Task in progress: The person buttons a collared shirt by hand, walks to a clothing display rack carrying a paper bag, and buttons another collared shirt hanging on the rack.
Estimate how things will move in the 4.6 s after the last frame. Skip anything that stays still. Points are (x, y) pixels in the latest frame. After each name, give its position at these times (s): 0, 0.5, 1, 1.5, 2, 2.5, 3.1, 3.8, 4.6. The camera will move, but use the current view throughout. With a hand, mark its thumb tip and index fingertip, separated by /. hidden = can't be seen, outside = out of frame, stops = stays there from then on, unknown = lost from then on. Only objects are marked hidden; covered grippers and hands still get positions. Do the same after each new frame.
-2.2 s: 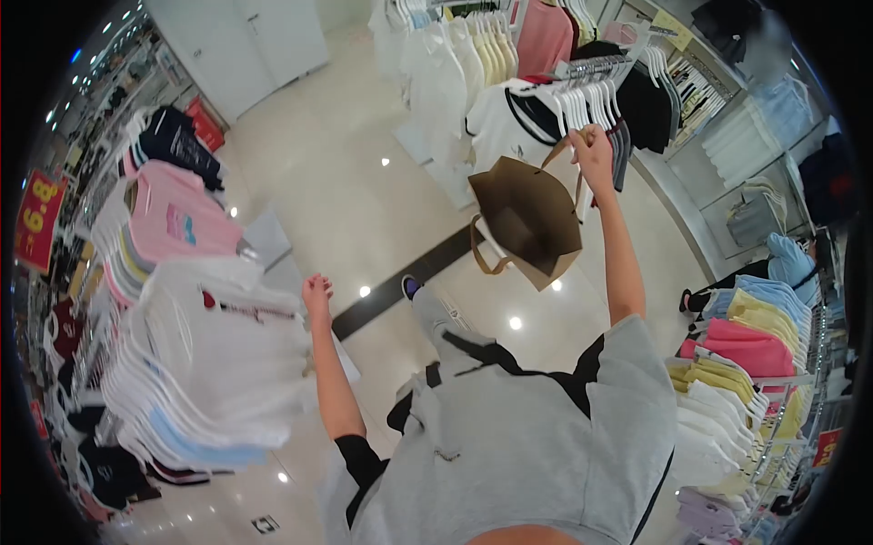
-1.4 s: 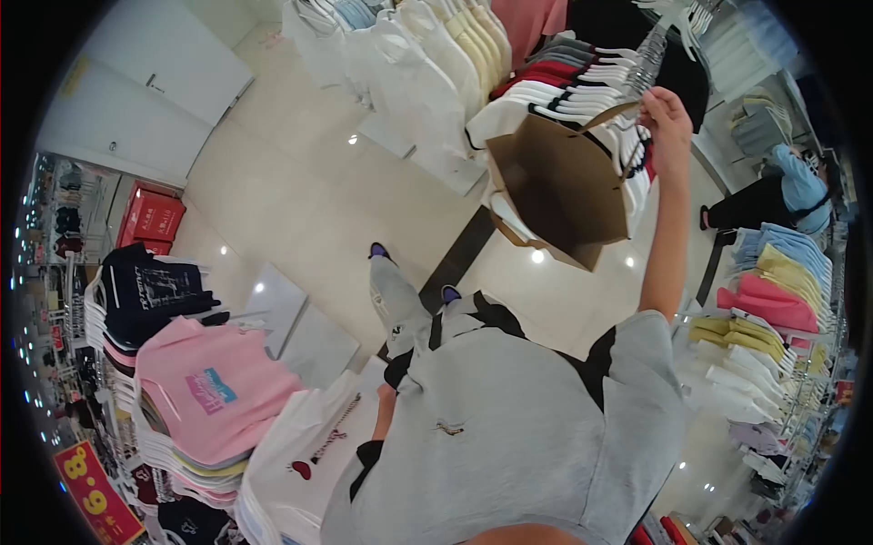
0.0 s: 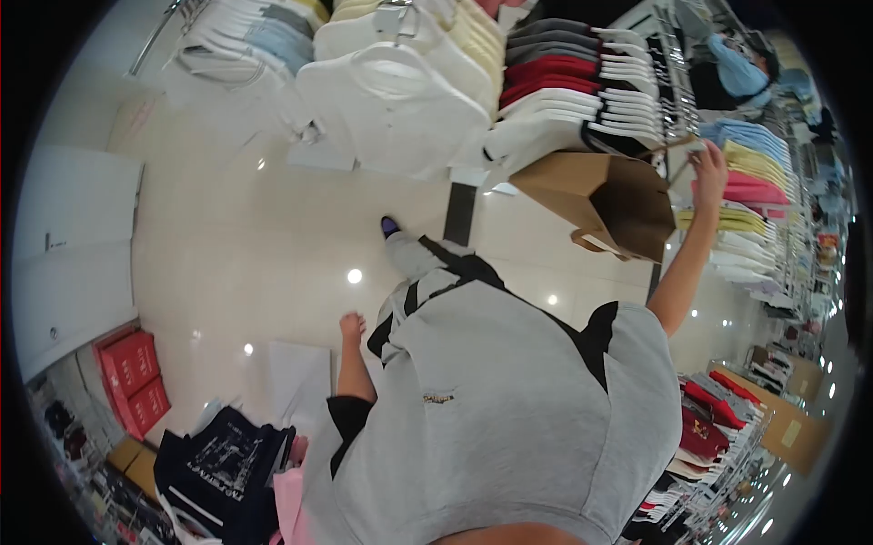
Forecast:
left hand: (355, 311)/(358, 313) (292, 211)/(293, 211) (293, 209)/(293, 211) (315, 150)/(317, 152) (384, 92)/(382, 102) (370, 108)/(372, 111) (352, 125)/(352, 131) (335, 128)/(339, 136) (344, 132)/(348, 136)
right hand: (702, 146)/(701, 140) (700, 136)/(702, 131) (700, 138)/(703, 138) (697, 140)/(709, 144) (405, 108)/(405, 88) (381, 115)/(383, 110) (362, 123)/(366, 124) (368, 152)/(371, 139) (356, 143)/(361, 143)

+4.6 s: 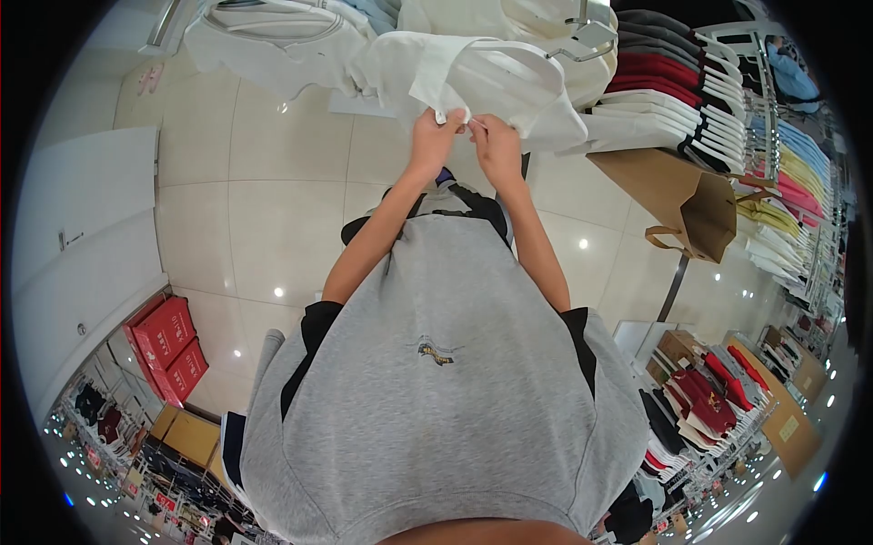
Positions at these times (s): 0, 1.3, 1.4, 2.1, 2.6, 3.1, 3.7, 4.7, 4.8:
left hand: (459, 110)/(459, 113) (437, 117)/(439, 120) (431, 115)/(432, 118) (468, 140)/(461, 138) (423, 130)/(426, 133) (446, 128)/(448, 134) (454, 142)/(449, 139) (498, 139)/(494, 143) (482, 123)/(479, 128)
right hand: (473, 124)/(475, 123) (483, 131)/(484, 121) (492, 135)/(499, 119) (471, 137)/(473, 140) (480, 135)/(469, 136) (458, 142)/(461, 118) (462, 150)/(469, 149) (517, 160)/(509, 169) (527, 155)/(515, 163)

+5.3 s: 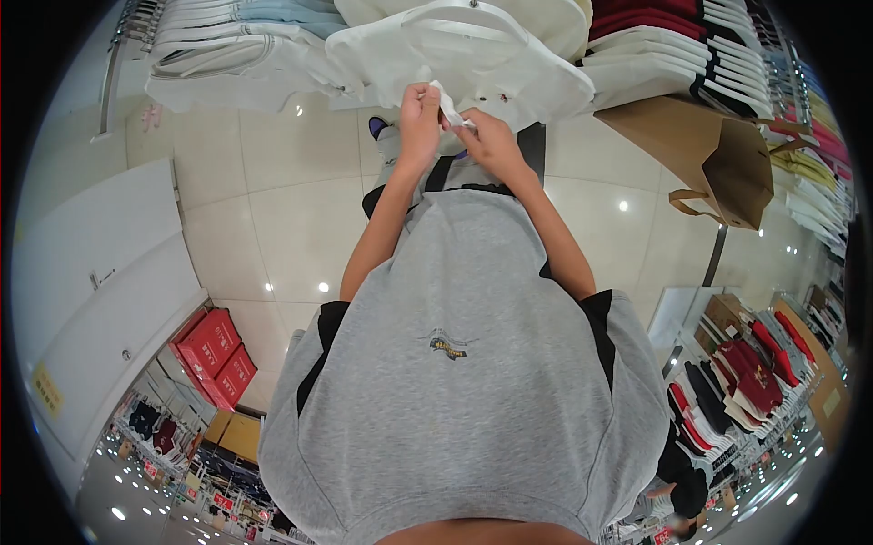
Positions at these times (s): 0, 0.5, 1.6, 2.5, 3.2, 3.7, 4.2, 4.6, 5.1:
left hand: (432, 88)/(437, 93) (440, 90)/(437, 88) (423, 81)/(427, 82) (458, 97)/(455, 95) (460, 111)/(458, 110) (401, 96)/(402, 99) (415, 99)/(411, 98) (443, 101)/(442, 102) (480, 99)/(479, 101)
right hand: (459, 128)/(463, 120) (468, 117)/(478, 123) (455, 123)/(465, 109) (456, 128)/(456, 112) (471, 121)/(468, 117) (498, 138)/(498, 125) (490, 130)/(489, 118) (723, 133)/(735, 128) (817, 157)/(815, 144)

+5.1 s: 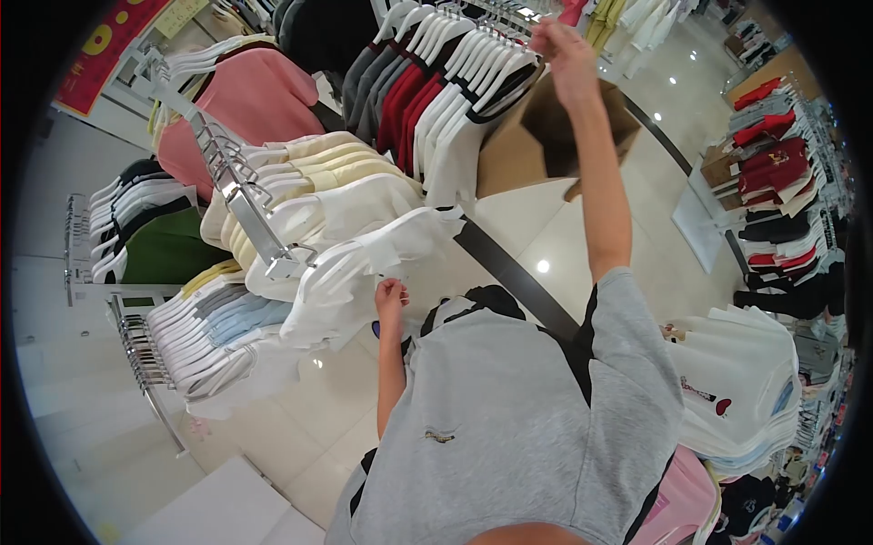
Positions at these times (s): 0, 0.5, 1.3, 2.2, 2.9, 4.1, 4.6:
brown paper bag: (548, 136) (567, 202) (731, 365) (761, 359) (726, 372) stops
white collared shirt: (357, 275) (366, 271) (374, 274) (361, 280) (360, 278) (343, 281) (342, 291)
left hand: (398, 283)/(399, 284) (410, 286)/(410, 286) (447, 280)/(446, 279) (429, 299)/(427, 297) (378, 311)/(379, 311) (346, 309)/(352, 310) (352, 305)/(354, 302)
right hand: (554, 28)/(544, 22) (628, 160)/(648, 130) (815, 357)/(815, 383) (803, 363)/(811, 365) (379, 278)/(373, 264) (381, 251)/(371, 246) (363, 296)/(362, 289)

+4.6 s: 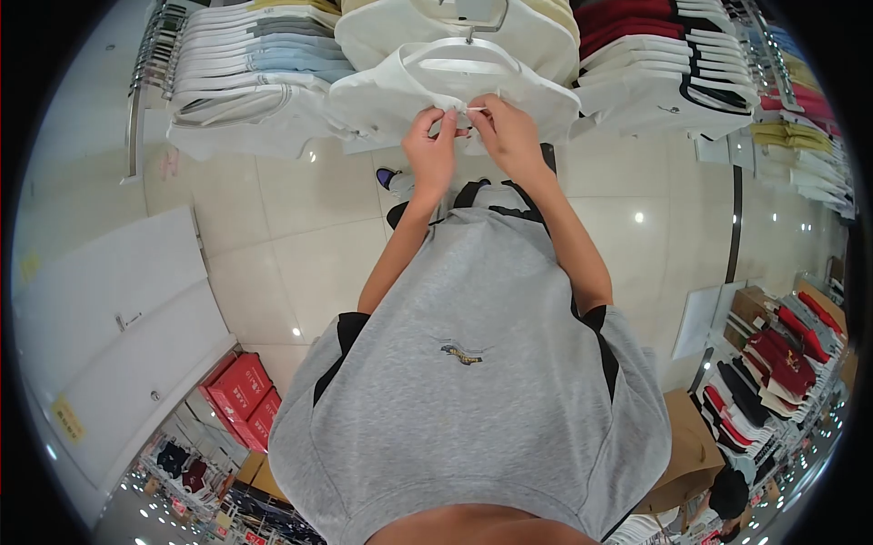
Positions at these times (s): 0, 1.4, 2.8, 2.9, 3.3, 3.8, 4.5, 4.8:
left hand: (452, 113)/(453, 113) (461, 117)/(462, 115) (450, 111)/(442, 109) (455, 114)/(447, 112) (465, 120)/(462, 109) (461, 112)/(459, 105) (466, 114)/(451, 105) (469, 124)/(460, 117)
right hand: (474, 114)/(476, 108) (471, 112)/(469, 110) (475, 141)/(477, 122) (472, 141)/(476, 120) (469, 145)/(462, 115) (475, 136)/(472, 121) (462, 125)/(471, 121) (461, 133)/(472, 131)

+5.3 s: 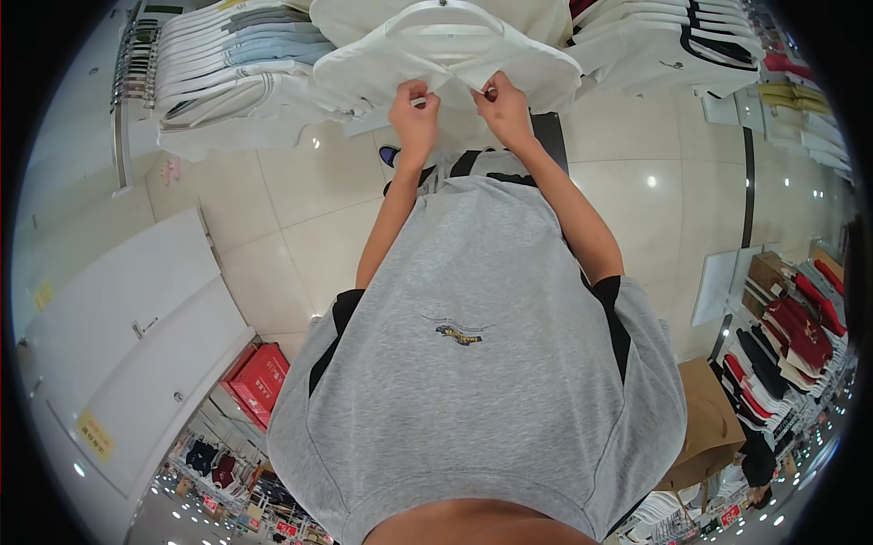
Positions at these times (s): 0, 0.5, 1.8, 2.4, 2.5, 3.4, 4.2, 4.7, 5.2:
white collared shirt: (446, 71) (446, 70) (468, 66) (489, 62) (492, 61) (462, 69) (439, 60) stops
left hand: (431, 92)/(425, 84) (446, 91)/(449, 90) (485, 101)/(485, 100) (498, 94)/(493, 93) (498, 94)/(493, 92) (494, 107)/(488, 97) (458, 90)/(454, 81) (448, 84)/(453, 81) (456, 85)/(457, 76)
right hand: (473, 94)/(486, 92) (467, 94)/(468, 87) (497, 93)/(495, 89) (509, 97)/(506, 88) (508, 99)/(505, 88) (500, 99)/(496, 87) (467, 87)/(479, 73) (460, 86)/(467, 66) (469, 88)/(473, 60)

